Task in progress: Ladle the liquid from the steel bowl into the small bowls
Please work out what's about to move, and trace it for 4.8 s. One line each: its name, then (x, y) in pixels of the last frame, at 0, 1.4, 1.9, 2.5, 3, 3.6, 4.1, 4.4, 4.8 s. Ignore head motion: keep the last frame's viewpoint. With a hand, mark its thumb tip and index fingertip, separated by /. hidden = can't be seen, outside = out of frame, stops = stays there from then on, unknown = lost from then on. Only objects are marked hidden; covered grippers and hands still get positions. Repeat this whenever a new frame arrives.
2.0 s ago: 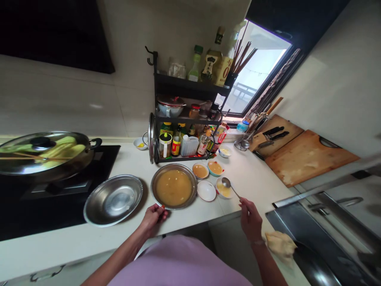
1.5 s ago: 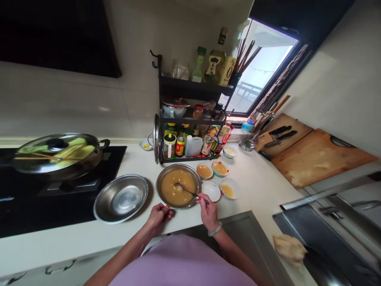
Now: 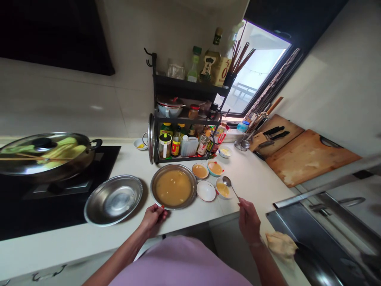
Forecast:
steel ladle: (233, 190) (200, 192) (237, 194) (217, 190) (190, 200) (202, 193) (215, 191) (237, 193) (236, 192)
right hand: (241, 207)/(238, 200) (222, 193)/(222, 194) (259, 198)/(259, 200) (234, 205)/(229, 199) (208, 199)/(205, 199) (222, 195)/(220, 194) (236, 195)/(236, 196) (260, 199)/(259, 201) (246, 206)/(244, 201)

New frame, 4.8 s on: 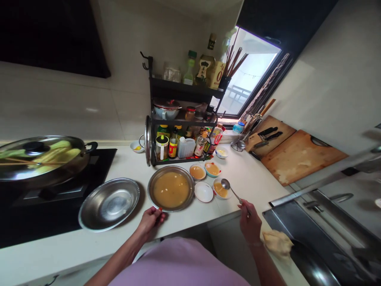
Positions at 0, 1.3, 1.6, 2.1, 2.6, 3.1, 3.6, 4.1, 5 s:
steel ladle: (233, 191) (206, 192) (229, 192) (233, 191) (193, 196) (195, 196) (211, 192) (238, 196) (187, 183)
right hand: (243, 205)/(240, 201) (227, 195)/(227, 195) (250, 197)/(250, 198) (242, 206)/(238, 201) (204, 204)/(202, 200) (214, 196)/(212, 195) (232, 196)/(233, 196) (253, 200)/(253, 201) (197, 191)/(192, 188)

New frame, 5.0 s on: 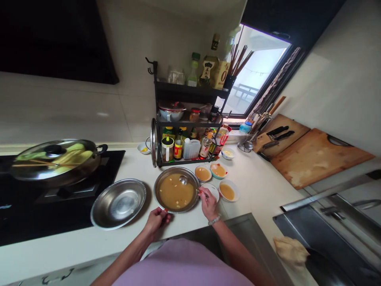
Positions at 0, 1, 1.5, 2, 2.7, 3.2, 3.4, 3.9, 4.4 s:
steel ladle: (192, 185) (213, 193) (244, 196) (225, 190) (184, 182) (193, 188) (202, 193) (235, 195) (236, 193)
right hand: (202, 193)/(197, 190) (234, 196)/(234, 197) (266, 202)/(266, 204) (238, 206)/(235, 199) (192, 185)/(189, 184) (211, 188)/(210, 187) (221, 193)/(219, 193) (257, 202)/(257, 202) (248, 212)/(243, 205)

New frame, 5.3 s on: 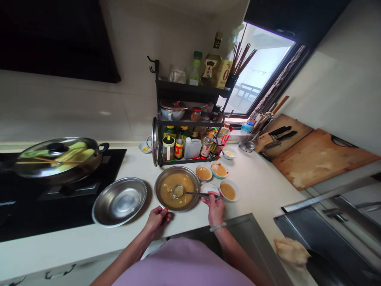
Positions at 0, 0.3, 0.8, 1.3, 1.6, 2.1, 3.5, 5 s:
steel ladle: (192, 193) (202, 194) (236, 195) (238, 193) (206, 193) (195, 193) (234, 192) (226, 195)
right hand: (211, 193)/(209, 193) (223, 195)/(222, 195) (260, 200)/(260, 202) (249, 211)/(245, 205) (224, 205)/(218, 201) (213, 194)/(211, 193) (245, 212)/(240, 205) (247, 200)/(247, 202)

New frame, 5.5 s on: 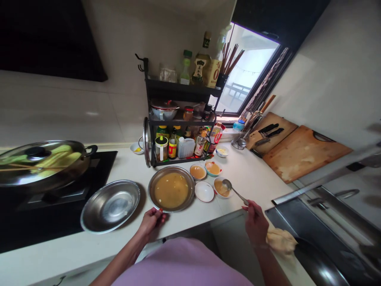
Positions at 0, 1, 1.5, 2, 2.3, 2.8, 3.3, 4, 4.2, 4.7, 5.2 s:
steel ladle: (235, 191) (190, 196) (207, 194) (239, 193) (232, 189) (190, 199) (196, 196) (231, 193) (240, 194) (211, 190) (181, 201)
right hand: (249, 204)/(247, 201) (208, 195)/(207, 195) (227, 194)/(227, 195) (259, 199)/(257, 200) (242, 208)/(239, 203) (202, 203)/(199, 201) (215, 195)/(214, 196) (252, 196)/(251, 197) (257, 200)/(255, 199) (230, 205)/(225, 201) (199, 200)/(196, 199)

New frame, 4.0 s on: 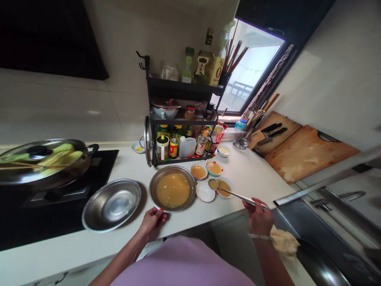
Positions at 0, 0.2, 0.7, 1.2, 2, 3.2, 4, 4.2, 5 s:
steel ladle: (233, 194) (242, 195) (212, 191) (182, 201) (204, 194) (200, 193) (201, 194) (211, 194) (209, 192)
right hand: (254, 197)/(253, 199) (259, 201)/(257, 200) (231, 206)/(227, 202) (200, 200)/(197, 200) (226, 196)/(226, 196) (214, 203)/(211, 200) (222, 196)/(221, 196) (232, 196)/(232, 198) (226, 210)/(221, 204)

